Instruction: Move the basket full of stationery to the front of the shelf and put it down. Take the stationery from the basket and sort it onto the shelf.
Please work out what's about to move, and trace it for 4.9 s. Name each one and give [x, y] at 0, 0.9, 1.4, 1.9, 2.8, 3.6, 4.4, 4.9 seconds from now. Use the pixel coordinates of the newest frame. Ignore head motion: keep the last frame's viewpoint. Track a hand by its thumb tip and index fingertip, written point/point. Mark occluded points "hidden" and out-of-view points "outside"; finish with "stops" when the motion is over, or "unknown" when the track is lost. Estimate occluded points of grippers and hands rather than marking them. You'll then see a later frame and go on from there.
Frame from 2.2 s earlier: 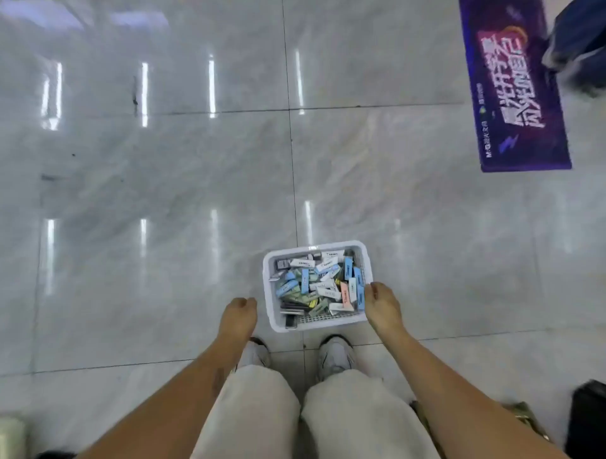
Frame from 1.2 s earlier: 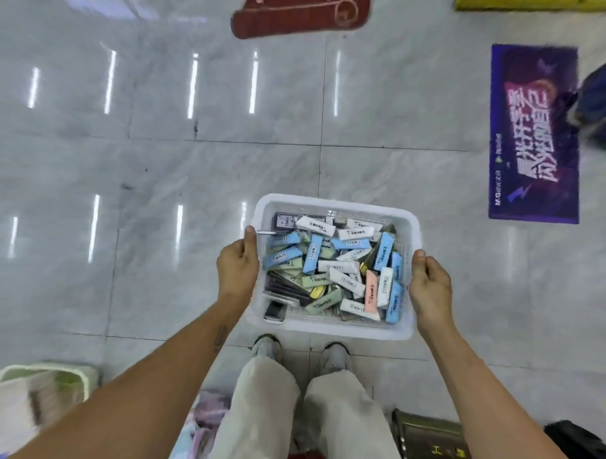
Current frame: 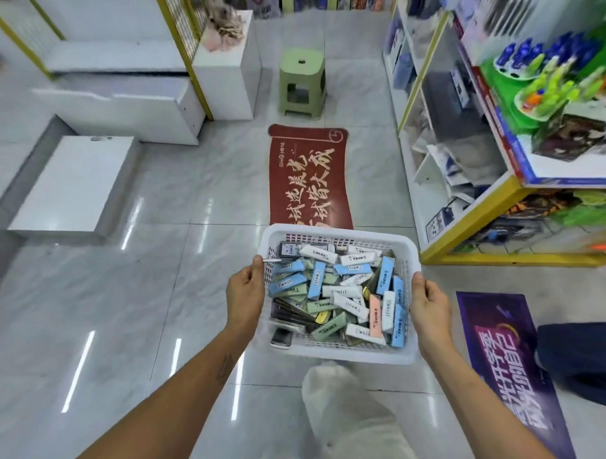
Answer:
white plastic basket of stationery: [338, 293] [337, 66] [353, 5] outside outside [377, 61] [376, 75] [366, 98]
left hand: [257, 254]/[265, 283] [294, 18]/[297, 45] outside outside outside [385, 37]/[375, 40] [376, 51]/[376, 54] [364, 76]/[365, 75]
right hand: [418, 273]/[409, 295] [391, 37]/[383, 53] outside outside outside [389, 64]/[380, 65] [385, 77]/[381, 85] [369, 108]/[368, 111]

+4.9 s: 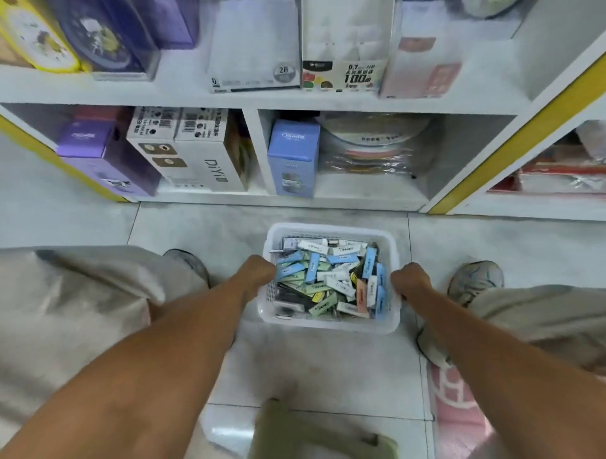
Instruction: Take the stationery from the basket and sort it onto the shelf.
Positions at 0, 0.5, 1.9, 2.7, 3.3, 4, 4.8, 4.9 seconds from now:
white plastic basket of stationery: [329, 277] [327, 257] stops
handful of erasers and lead cases: hidden hidden [306, 273] [321, 243] [347, 152] outside outside outside
white-capped pencil lead case: hidden hidden hidden hidden [379, 115] outside outside outside
pink-capped pencil lead case: hidden hidden hidden [316, 258] [340, 184] [289, 13] [263, 11] [262, 16]
left hand: [273, 277]/[272, 275] [307, 282]/[305, 256] [314, 278]/[319, 255] [333, 255]/[340, 239] [372, 166]/[396, 142] outside outside outside
right hand: [395, 278]/[396, 281] [376, 277]/[376, 262] [366, 283]/[363, 270] [338, 260]/[338, 240] [386, 118]/[383, 119] outside outside outside

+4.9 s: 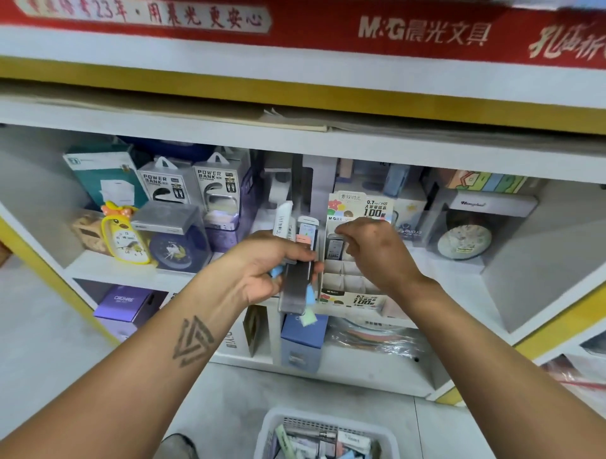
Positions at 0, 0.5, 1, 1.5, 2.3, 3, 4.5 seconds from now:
handful of erasers and lead cases: [296, 263] [315, 263] [298, 256] [297, 253] [312, 248] [321, 242] [300, 259]
white-capped pencil lead case: [307, 235] [355, 232] [337, 244] hidden hidden hidden [334, 244]
pink-capped pencil lead case: [296, 280] [314, 277] [300, 268] [299, 257] [325, 249] [347, 233] [358, 244]
left hand: [313, 265]/[312, 257] [331, 263]/[334, 255] [315, 253]/[313, 246] [312, 239]/[307, 230] [324, 233]/[321, 225] [341, 241]/[340, 227] [308, 264]/[310, 245]
right hand: [355, 237]/[340, 233] [374, 209]/[377, 204] [345, 228]/[341, 225] [322, 239]/[325, 257] [332, 256]/[334, 253] [348, 244]/[347, 247] [370, 228]/[369, 222]

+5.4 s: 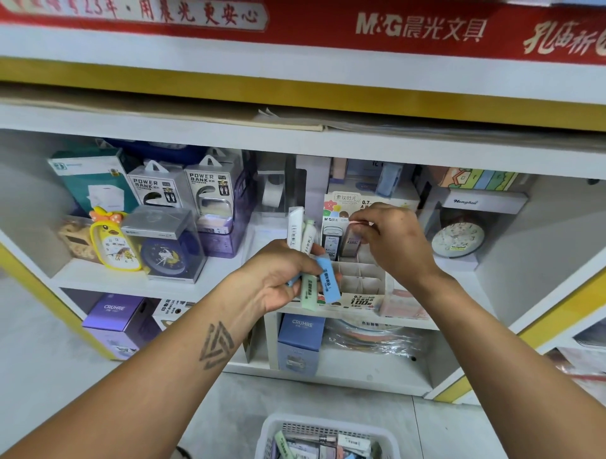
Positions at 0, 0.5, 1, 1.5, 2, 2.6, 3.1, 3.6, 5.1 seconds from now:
handful of erasers and lead cases: [310, 262] [317, 272] [334, 279] [332, 276] [331, 271] [256, 257] [258, 251] [270, 245] [204, 263]
green eraser: hidden hidden hidden hidden [350, 252] [324, 253] [332, 232] [345, 232] hidden
white eraser: hidden hidden hidden hidden hidden [254, 225] [254, 217] [271, 209] [199, 220]
green eraser: [310, 289] [313, 305] [326, 312] [328, 301] [325, 295] [254, 283] [251, 280] [266, 272] [193, 290]
left hand: [320, 277]/[325, 256] [329, 286]/[338, 264] [350, 287]/[362, 270] [346, 241]/[352, 256] [365, 267]/[366, 262] [283, 245]/[281, 243] [290, 228]/[285, 238] [296, 223]/[291, 235] [241, 240]/[237, 246]
right hand: [354, 225]/[349, 220] [311, 219]/[318, 210] [335, 224]/[340, 232] [335, 238]/[339, 246] [347, 234]/[341, 249] [339, 237]/[337, 238] [351, 231]/[346, 214] [360, 229]/[358, 217] [253, 237]/[240, 234]

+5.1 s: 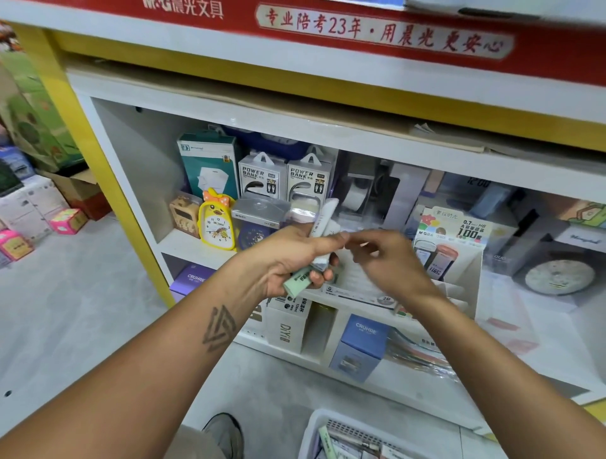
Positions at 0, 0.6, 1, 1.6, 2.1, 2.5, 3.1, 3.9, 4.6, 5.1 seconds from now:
handful of erasers and lead cases: [311, 257] [335, 264] [327, 257] [318, 261] [316, 260] [322, 265] [313, 254] [323, 252] [325, 260] [301, 257]
white eraser: [324, 219] [398, 232] [398, 249] [363, 273] [354, 280] stops
white eraser: [322, 259] [346, 264] [341, 252] [328, 253] [324, 257] [344, 255] [355, 253] [368, 258] [357, 266] [357, 268]
green eraser: hidden [355, 236] [339, 225] [330, 229] [332, 232] [338, 238] [316, 229] [334, 238] [348, 242] [352, 246]
green eraser: [298, 281] [323, 280] [318, 272] [312, 275] [307, 281] [312, 291] [311, 274] [318, 267] [311, 281] [302, 267]
left hand: [351, 242]/[341, 247] [370, 252]/[362, 249] [357, 237]/[347, 234] [352, 243]/[339, 246] [351, 248]/[338, 247] [367, 262]/[354, 258] [339, 250]/[334, 247] [343, 226]/[339, 235] [351, 257]/[350, 254] [323, 238]/[325, 235]
right hand: [354, 240]/[342, 235] [405, 227]/[406, 219] [397, 260]/[396, 248] [369, 262]/[360, 252] [366, 267]/[361, 264] [360, 235]/[354, 246] [367, 263]/[364, 249] [380, 244]/[373, 242] [375, 253]/[356, 248] [366, 230]/[368, 226]

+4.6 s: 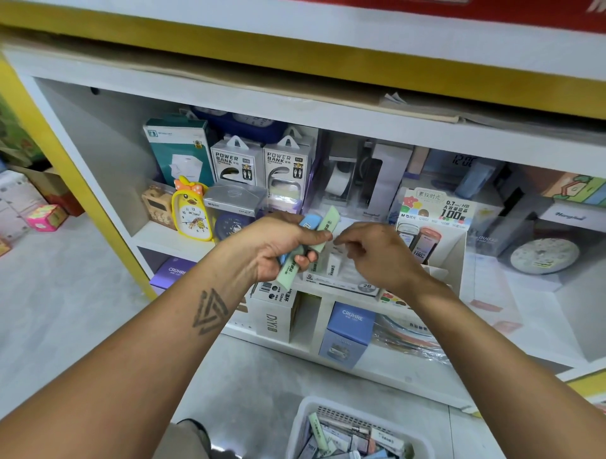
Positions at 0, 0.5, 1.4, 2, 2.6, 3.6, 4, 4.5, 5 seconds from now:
handful of erasers and lead cases: [303, 247] [277, 245] [275, 235] [278, 234] [280, 229] hidden hidden hidden hidden
green eraser: [326, 227] [330, 231] [318, 246] [321, 254] [321, 254] [321, 254] [321, 254] [321, 254] hidden
green eraser: [289, 270] [279, 256] [286, 250] [289, 245] [333, 217] hidden hidden hidden hidden
blue eraser: hidden hidden [265, 217] [267, 215] [280, 217] [320, 236] [366, 252] [360, 268] [347, 270]
blue eraser: hidden hidden hidden [273, 243] [279, 245] [293, 253] [300, 238] [319, 235] [341, 241]
left hand: [330, 243]/[329, 240] [300, 224]/[303, 221] [290, 235]/[290, 220] [299, 227]/[293, 215] [300, 215]/[303, 218] [321, 237]/[326, 232] [306, 224]/[309, 223] [321, 229]/[328, 221] [336, 246]/[337, 230]
right hand: [356, 238]/[336, 233] [345, 214]/[348, 210] [322, 239]/[323, 234] [318, 232]/[314, 234] [341, 209]/[341, 207] [332, 212]/[330, 214] [380, 242]/[366, 239] [377, 255]/[353, 250] [368, 233]/[354, 218]

